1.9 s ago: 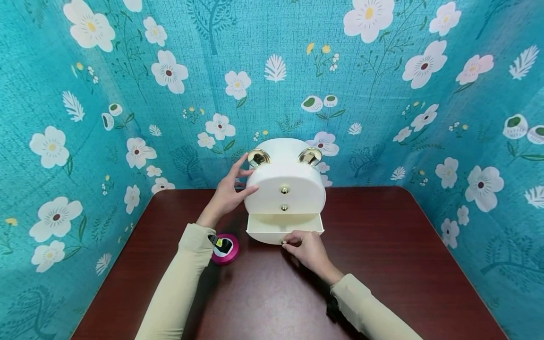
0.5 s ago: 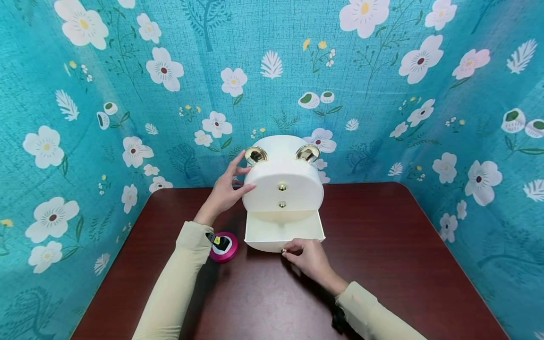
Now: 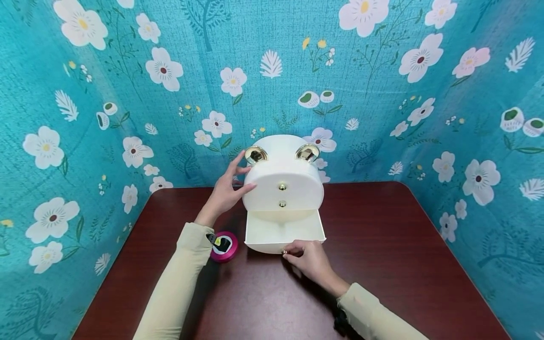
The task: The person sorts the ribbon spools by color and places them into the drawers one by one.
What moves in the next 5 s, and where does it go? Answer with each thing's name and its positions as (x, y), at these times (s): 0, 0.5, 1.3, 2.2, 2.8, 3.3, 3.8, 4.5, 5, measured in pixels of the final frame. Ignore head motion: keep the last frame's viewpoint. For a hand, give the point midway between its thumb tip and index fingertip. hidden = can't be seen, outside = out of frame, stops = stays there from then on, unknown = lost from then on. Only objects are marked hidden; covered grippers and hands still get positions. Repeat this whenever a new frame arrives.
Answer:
pink ribbon spool: (223, 246) (223, 246) (223, 246) (223, 247) (222, 244) (217, 232) (228, 229) (247, 225) (259, 225)
left hand: (253, 169) (246, 179) (218, 238) (228, 246) (225, 246) (220, 235) (233, 232) (252, 227) (264, 227)

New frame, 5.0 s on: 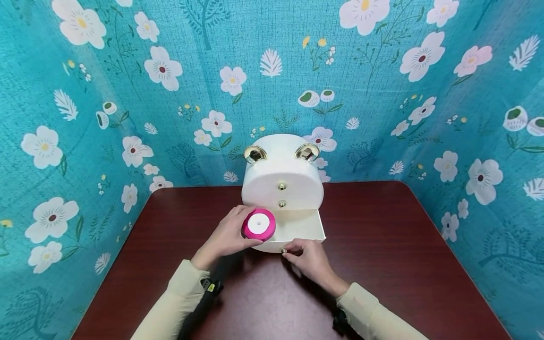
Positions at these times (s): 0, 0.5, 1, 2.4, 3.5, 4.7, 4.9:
pink ribbon spool: (259, 225) (258, 225) (267, 230) (285, 221) stops
left hand: (264, 227) (262, 227) (264, 228) (250, 199) (258, 165) unknown

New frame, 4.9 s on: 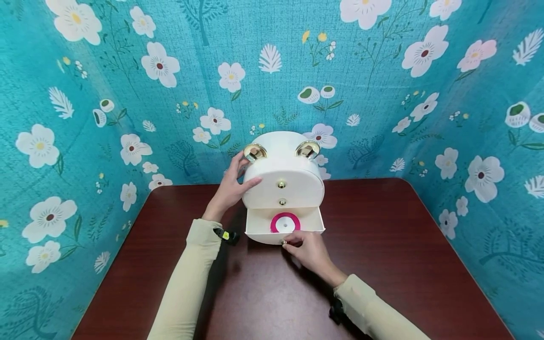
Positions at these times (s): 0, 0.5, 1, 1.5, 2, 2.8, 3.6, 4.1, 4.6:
white drawer with gold knob: (285, 227) (284, 226) (283, 224) (284, 222) (283, 220) (283, 218) (282, 217) stops
right hand: (288, 244) (288, 241) (287, 237) (286, 234) (286, 231) (286, 226) (286, 223) stops

